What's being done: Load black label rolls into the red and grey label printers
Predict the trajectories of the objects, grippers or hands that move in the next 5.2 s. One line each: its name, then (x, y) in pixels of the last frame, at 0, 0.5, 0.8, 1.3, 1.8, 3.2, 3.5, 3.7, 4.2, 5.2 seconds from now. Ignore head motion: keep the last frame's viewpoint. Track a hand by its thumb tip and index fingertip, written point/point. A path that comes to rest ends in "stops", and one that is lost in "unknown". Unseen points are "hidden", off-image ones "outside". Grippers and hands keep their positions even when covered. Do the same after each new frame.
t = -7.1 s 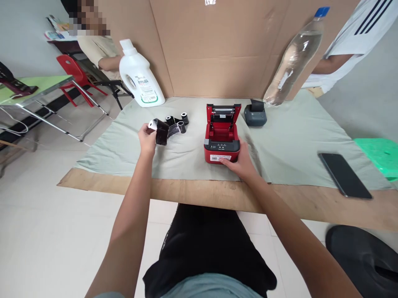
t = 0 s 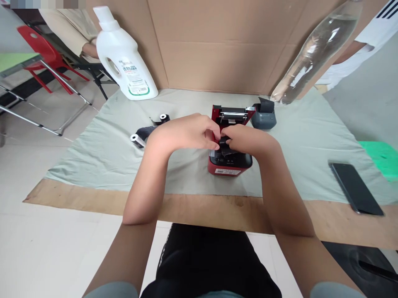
red label printer: (229, 156) (229, 156) (229, 156) (234, 149) (233, 150) (234, 149) (234, 150) (234, 150) (235, 150) (233, 153)
thick black label roll: (225, 145) (228, 144) (230, 148) (233, 146) (235, 150) (234, 143) (234, 142) (234, 142) (236, 152) hidden
left hand: (217, 147)/(219, 146) (216, 150)/(218, 159) (219, 153)/(221, 160) (219, 145)/(221, 155) (222, 148)/(223, 160) (217, 145)/(218, 152) (219, 146)/(221, 153) (219, 147)/(218, 154) (225, 154)/(230, 158) (226, 135)/(224, 143)
right hand: (232, 144)/(225, 147) (230, 144)/(226, 147) (252, 117)/(250, 125) (252, 110)/(248, 120) (252, 98)/(251, 104) (246, 114)/(244, 114) (245, 115)/(243, 114) (245, 115)/(243, 115) (248, 114)/(244, 109) (237, 125)/(238, 127)

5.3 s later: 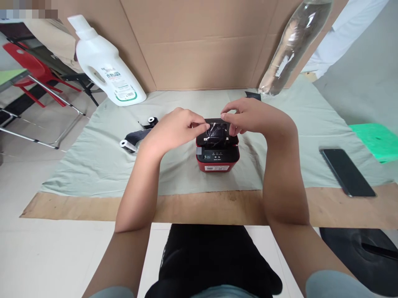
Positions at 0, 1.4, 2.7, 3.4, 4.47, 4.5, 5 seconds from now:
left hand: (205, 126)/(205, 134) (197, 144)/(201, 133) (192, 144)/(199, 133) (193, 144)/(199, 134) (196, 142)/(202, 135) (196, 141)/(201, 135) (200, 139)/(199, 137)
right hand: (218, 121)/(221, 122) (234, 149)/(231, 134) (228, 146)/(223, 134) (229, 149)/(225, 137) (228, 145)/(223, 133) stops

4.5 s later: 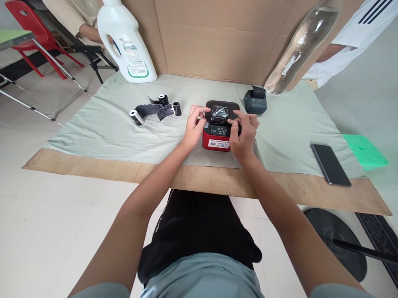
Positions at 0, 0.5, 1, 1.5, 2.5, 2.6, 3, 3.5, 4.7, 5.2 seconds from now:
red label printer: (220, 127) (220, 127) (221, 126) (222, 126) (222, 127) (222, 124) (218, 84) (219, 89) stops
grey label printer: (255, 102) (255, 102) (255, 102) (255, 102) (255, 102) (255, 102) (255, 102) (255, 102) (223, 129) (220, 135)
left hand: (206, 115)/(210, 112) (209, 114)/(208, 114) (207, 116)/(210, 115) (204, 114)/(205, 113) (210, 120)/(211, 108) (209, 119)/(211, 103) (209, 78)/(214, 68) unknown
right hand: (234, 122)/(231, 111) (234, 122)/(230, 111) (244, 120)/(242, 109) (239, 123)/(235, 122) (219, 145)/(234, 122) (219, 141)/(232, 117) (217, 101)/(226, 80) (232, 96)/(247, 82) (215, 138)/(235, 126) (217, 137)/(230, 130)

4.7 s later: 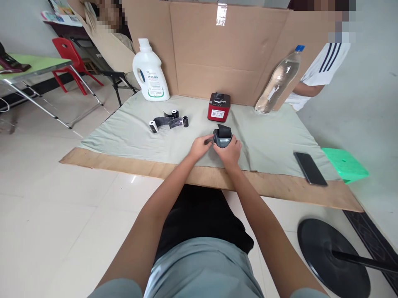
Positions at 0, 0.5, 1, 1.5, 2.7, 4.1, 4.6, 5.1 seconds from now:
left hand: (211, 143)/(215, 135) (208, 144)/(215, 136) (214, 142)/(214, 133) (210, 136)/(213, 141) stops
right hand: (216, 145)/(232, 136) (217, 144)/(228, 138) (226, 142)/(229, 138) (224, 146)/(228, 138) (225, 145)/(226, 137) (231, 133)/(225, 137) (228, 128)/(228, 128) (219, 139)/(231, 131)

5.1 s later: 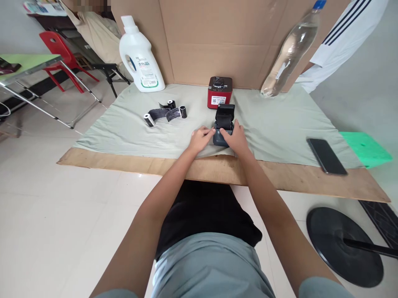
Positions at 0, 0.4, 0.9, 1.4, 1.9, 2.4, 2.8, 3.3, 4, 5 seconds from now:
black label roll with white core: (224, 123) (224, 123) (224, 123) (223, 126) (221, 115) (207, 118) (201, 116) (204, 115) (164, 121) (163, 126)
left hand: (215, 131)/(217, 133) (211, 128)/(215, 133) (219, 137)/(222, 131) (219, 140)/(224, 137) (208, 121)/(210, 115) (204, 119)/(204, 115) (202, 119)/(200, 112) (201, 118)/(200, 113) (213, 134)/(213, 127) (208, 129)/(210, 126)
right hand: (221, 129)/(234, 120) (235, 124)/(230, 125) (240, 117)/(232, 127) (220, 121)/(225, 121) (226, 121)/(225, 116) (204, 116)/(206, 120) (203, 116)/(201, 115) (203, 117)/(201, 111) (165, 122)/(162, 119) (184, 111)/(182, 106)

